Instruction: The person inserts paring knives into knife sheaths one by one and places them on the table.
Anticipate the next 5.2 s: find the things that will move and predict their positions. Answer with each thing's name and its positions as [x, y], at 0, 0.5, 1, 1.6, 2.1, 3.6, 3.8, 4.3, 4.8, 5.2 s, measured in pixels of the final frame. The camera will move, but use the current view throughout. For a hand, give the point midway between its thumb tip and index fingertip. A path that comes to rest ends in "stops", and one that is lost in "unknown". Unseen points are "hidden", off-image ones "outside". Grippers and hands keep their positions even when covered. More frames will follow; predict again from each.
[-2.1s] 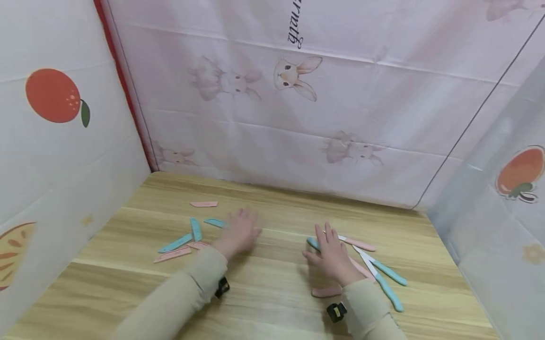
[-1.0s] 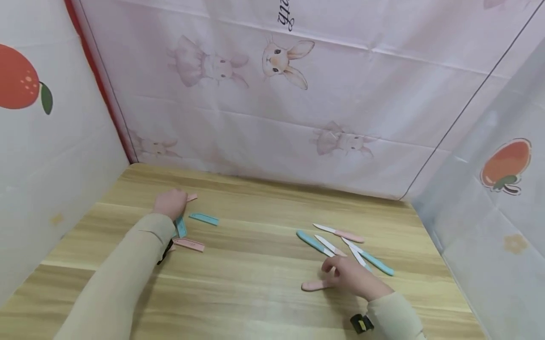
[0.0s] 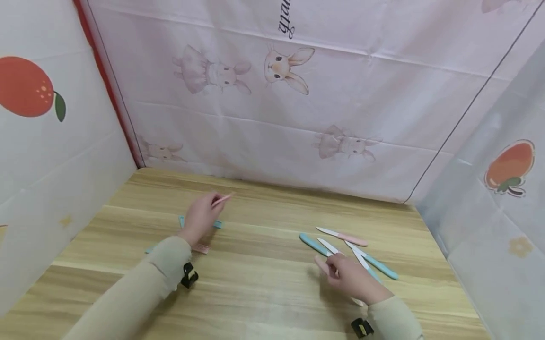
pink knife sheath: [221, 200] [259, 226] [273, 241] [273, 240] [270, 239] [274, 240] stops
pink paring knife: [336, 278] [344, 243] [333, 242] [328, 243] [321, 244] [314, 243] [313, 243] [313, 244] [312, 245] [307, 247]
left hand: [222, 201] [259, 227] [271, 237] [272, 235] [269, 234] [272, 235] [272, 235] [273, 235] [274, 237] [272, 240]
right hand: [324, 273] [342, 237] [337, 236] [331, 236] [322, 238] [315, 237] [316, 237] [314, 237] [313, 239] [309, 241]

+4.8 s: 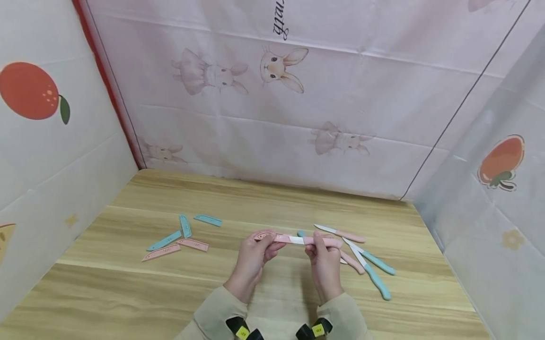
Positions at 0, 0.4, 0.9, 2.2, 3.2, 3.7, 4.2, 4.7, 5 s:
pink knife sheath: [272, 237] [270, 240] [271, 239] [268, 226] [262, 222] stops
pink paring knife: [308, 241] [303, 244] [300, 242] [285, 227] [278, 224] stops
blue knife sheath: [208, 220] [208, 220] [208, 220] [208, 220] [208, 220] [206, 222] [238, 222] [263, 241] [264, 239]
blue paring knife: [303, 234] [303, 234] [303, 234] [303, 234] [313, 245] [306, 250] [323, 240] [325, 244] [320, 246]
left hand: [272, 233] [269, 236] [270, 235] [272, 227] [251, 214] [203, 223] [236, 221] [260, 234] [261, 232]
right hand: [309, 235] [305, 237] [303, 236] [307, 227] [307, 243] [303, 246] [324, 224] [339, 223] [333, 226]

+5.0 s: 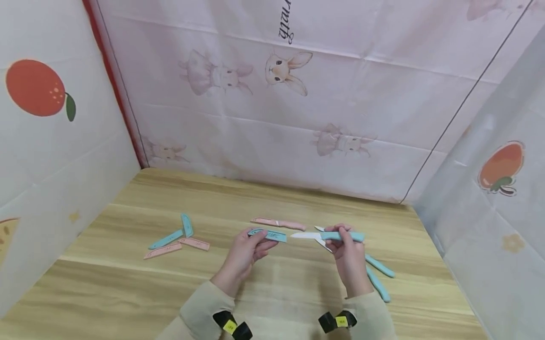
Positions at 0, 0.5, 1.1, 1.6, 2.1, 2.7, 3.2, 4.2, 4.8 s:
blue paring knife: [326, 235] [319, 236] [311, 237] [304, 238] [301, 237] [298, 236] [294, 237] [281, 234] [281, 234]
left hand: [264, 230] [261, 228] [260, 230] [262, 230] [264, 230] [264, 230] [266, 233] [253, 232] [251, 230]
right hand: [335, 226] [327, 232] [317, 235] [310, 234] [307, 235] [305, 234] [301, 236] [295, 237] [296, 238]

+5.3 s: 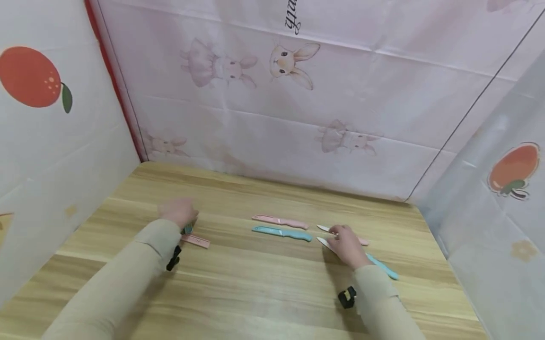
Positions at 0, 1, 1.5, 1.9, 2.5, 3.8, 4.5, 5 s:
blue knife sheath: [188, 226] [200, 206] [224, 213] [255, 233] [260, 237] stops
blue paring knife: [370, 258] [369, 256] [373, 248] [336, 246] [317, 249] [306, 250] [303, 249] [301, 247]
left hand: [191, 219] [197, 205] [225, 211] [254, 229] [261, 232] stops
right hand: [324, 234] [372, 265] [373, 252] [338, 242] [320, 248] [309, 249] stops

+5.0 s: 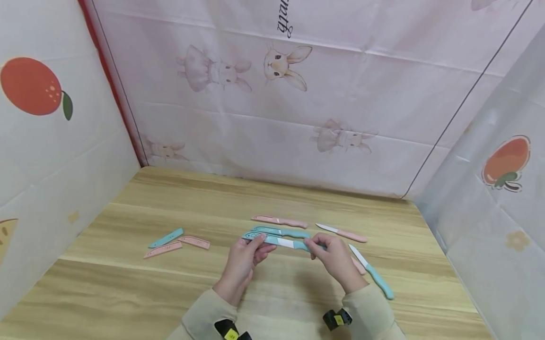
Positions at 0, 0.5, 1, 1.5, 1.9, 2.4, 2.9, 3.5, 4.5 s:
blue paring knife: [298, 245] [294, 243] [295, 244] [290, 248] [288, 246] [293, 241] [280, 236] [283, 240] [290, 244]
left hand: [262, 234] [264, 234] [265, 235] [268, 238] [268, 238] [264, 240] [256, 240] [228, 229] [163, 243]
right hand: [304, 246] [302, 245] [300, 245] [297, 247] [294, 247] [295, 247] [288, 245] [295, 243] [367, 274]

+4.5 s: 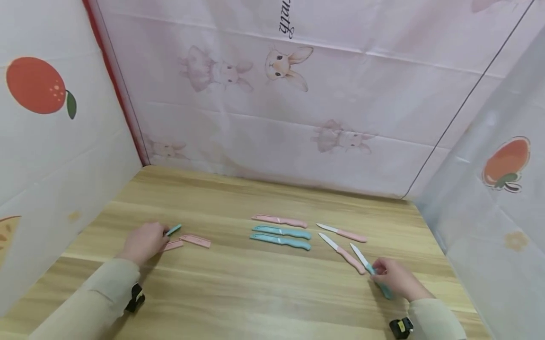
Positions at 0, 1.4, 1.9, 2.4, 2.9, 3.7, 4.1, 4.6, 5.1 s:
blue knife sheath: [168, 233] [248, 230] [264, 237] [271, 240] stops
blue paring knife: [370, 268] [367, 237] [338, 240] [327, 238] [323, 240] [313, 242] [310, 240] stops
left hand: [164, 241] [243, 231] [263, 235] [269, 236] stops
right hand: [367, 274] [368, 238] [348, 235] [337, 231] [334, 232] [324, 236] [322, 235] stops

